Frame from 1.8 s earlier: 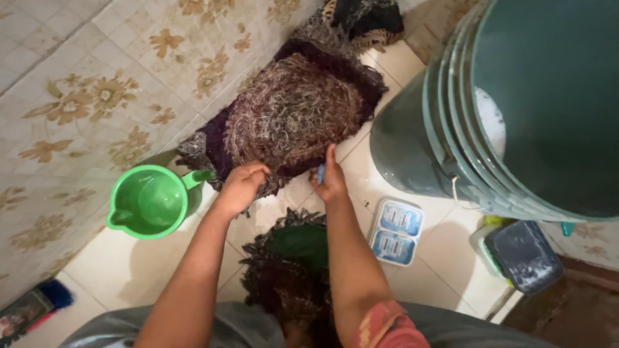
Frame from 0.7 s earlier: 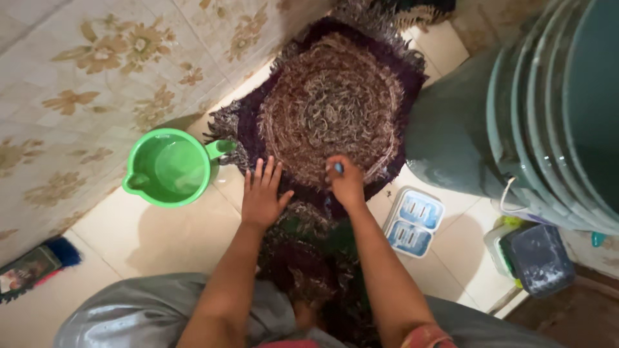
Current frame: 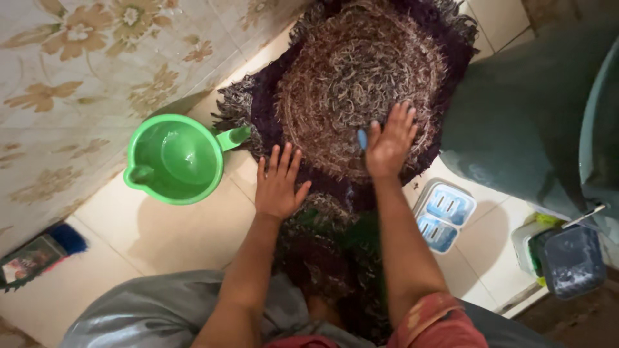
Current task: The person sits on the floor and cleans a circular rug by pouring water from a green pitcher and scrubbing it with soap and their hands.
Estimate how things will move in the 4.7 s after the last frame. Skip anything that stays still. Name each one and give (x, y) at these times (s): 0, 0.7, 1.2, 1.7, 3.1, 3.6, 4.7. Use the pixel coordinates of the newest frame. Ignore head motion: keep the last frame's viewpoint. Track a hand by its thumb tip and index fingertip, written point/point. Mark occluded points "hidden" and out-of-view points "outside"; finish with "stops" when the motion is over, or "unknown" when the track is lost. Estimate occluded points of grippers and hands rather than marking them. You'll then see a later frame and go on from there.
round brown and purple fringed rug: (360, 89) (360, 89) (360, 89) (360, 89) (344, 116) (349, 137) (374, 121)
left hand: (308, 183)/(297, 151) (308, 183)/(298, 150) (308, 181)/(298, 149) (317, 192)/(298, 148) (303, 220)/(306, 202) (335, 230)/(337, 215) (311, 113)/(295, 131)
right hand: (373, 118)/(399, 99) (316, 157)/(327, 129) (349, 143)/(357, 121) (355, 142)/(361, 117) (351, 222)/(359, 215) (380, 230)/(380, 217) (327, 216)/(330, 215)

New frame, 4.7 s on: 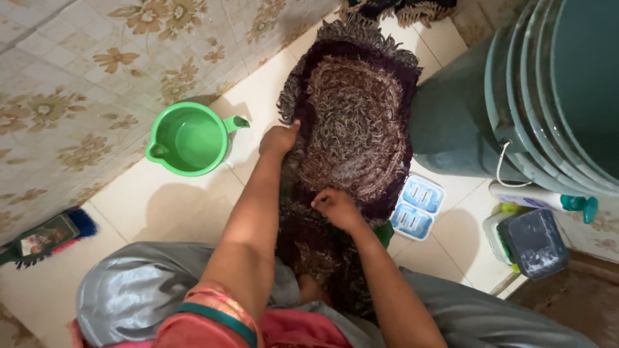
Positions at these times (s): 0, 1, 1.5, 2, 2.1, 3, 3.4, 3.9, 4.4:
round brown and purple fringed rug: (350, 124) (340, 125) (332, 131) (334, 125) stops
small blue soap bar: hidden hidden hidden hidden hidden (313, 144) (300, 153) (284, 166) (293, 158)
left hand: (297, 120)/(285, 137) (263, 89)/(263, 74) (294, 179)/(277, 145) (181, 126)/(188, 123) (181, 127)/(189, 122) (277, 180)/(253, 154) (274, 185)/(256, 154) (274, 191)/(257, 160) (279, 188)/(258, 158)
right hand: (313, 205)/(316, 205) (313, 202)/(316, 204) (311, 206)/(313, 208) (299, 194)/(301, 199) (295, 189)/(297, 193) (300, 152)/(299, 138) (263, 181)/(262, 152) (252, 194)/(253, 159) (255, 180)/(261, 143)

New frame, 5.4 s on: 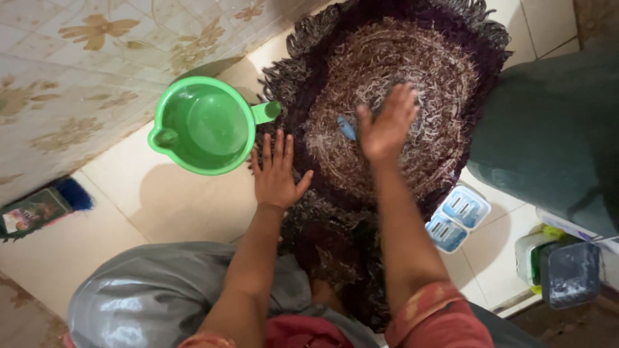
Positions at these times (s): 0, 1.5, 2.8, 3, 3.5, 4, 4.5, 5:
round brown and purple fringed rug: (387, 108) (387, 108) (387, 108) (387, 108) (387, 108) (393, 117) stops
small blue soap bar: (346, 128) (346, 128) (346, 128) (348, 113) (377, 148) hidden hidden hidden
left hand: (310, 171)/(289, 136) (304, 171)/(287, 135) (330, 170)/(304, 131) (323, 192)/(310, 151) (299, 197)/(318, 158) (301, 210)/(318, 183) (308, 175)/(300, 175) (313, 169)/(296, 178)
right hand: (359, 99)/(402, 83) (291, 170)/(320, 123) (386, 169)/(402, 148) (354, 138)/(353, 117) (390, 136)/(390, 129) (404, 203)/(403, 202) (417, 201)/(419, 214) (418, 195)/(418, 208)

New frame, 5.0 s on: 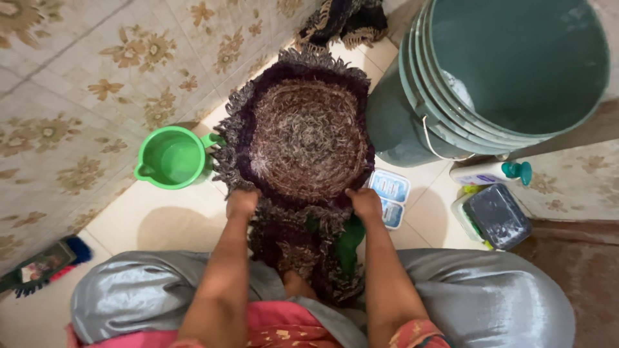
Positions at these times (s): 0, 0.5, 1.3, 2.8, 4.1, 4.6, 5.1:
round brown and purple fringed rug: (304, 138) (282, 168) (273, 167) (263, 161) (277, 167) stops
small blue soap bar: hidden hidden (352, 205) (320, 195) hidden hidden (328, 179)
left hand: (261, 190)/(252, 203) (209, 196)/(198, 195) (316, 195)/(313, 194) (274, 172)/(276, 176) (176, 153)/(186, 149) (164, 137)/(168, 140) (289, 178)/(287, 160)
right hand: (348, 192)/(355, 204) (308, 220)/(322, 223) (347, 186)/(345, 185) (323, 166)/(312, 180) (329, 176)/(332, 183) (310, 176)/(313, 183) (324, 167)/(324, 162)

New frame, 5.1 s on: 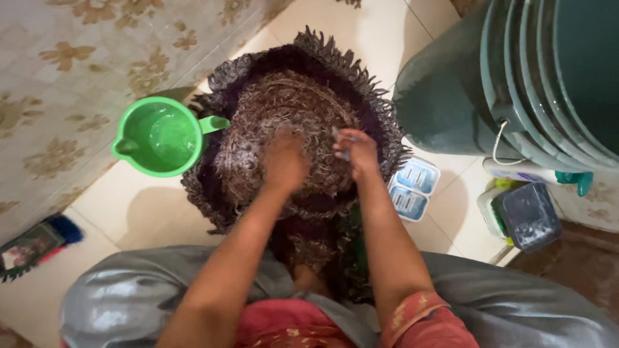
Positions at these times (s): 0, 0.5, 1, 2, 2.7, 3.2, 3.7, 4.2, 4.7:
small blue soap bar: (344, 153) (337, 149) (329, 145) (344, 138) (347, 129) (292, 128) (295, 151) (296, 159) (299, 102)
green plastic pitcher: (161, 136) (161, 136) (161, 136) (161, 136) (161, 136) (161, 136) (142, 129) (190, 196) (224, 149)
left hand: (304, 156)/(302, 133) (286, 195)/(253, 150) (286, 196)/(253, 151) (285, 196)/(252, 150) (285, 195)/(251, 149) (281, 194)/(251, 146) (182, 156)/(175, 147) (188, 207)/(195, 208) (223, 182)/(227, 176)
right hand: (342, 140)/(342, 134) (295, 163)/(311, 135) (293, 157)/(306, 126) (338, 139)/(351, 119) (339, 122)/(341, 123) (283, 133)/(283, 132) (284, 154)/(284, 152) (290, 141)/(289, 147) (288, 79)/(287, 81)

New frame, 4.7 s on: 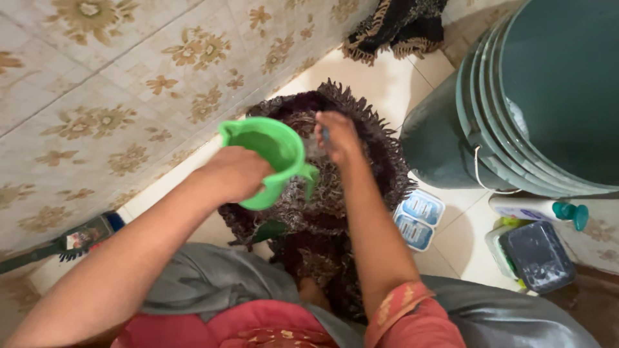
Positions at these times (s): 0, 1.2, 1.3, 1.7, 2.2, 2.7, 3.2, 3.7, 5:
small blue soap bar: (325, 133) (342, 176) (341, 172) (349, 130) hidden hidden hidden hidden hidden
green plastic pitcher: (264, 160) (182, 166) stops
left hand: (258, 189)/(261, 186) (290, 192)/(276, 153) (293, 206)/(274, 160) (298, 208)/(274, 160) (298, 208)/(275, 160) (298, 209)/(274, 161) (298, 208)/(276, 159) (297, 206)/(277, 155) (252, 197)/(224, 212)
right hand: (318, 115)/(317, 116) (333, 176)/(334, 170) (333, 173)/(334, 168) (343, 133)/(349, 120) (319, 124)/(315, 111) (287, 134)/(283, 128) (290, 148)/(287, 143) (380, 205)/(379, 193) (384, 199)/(383, 203)

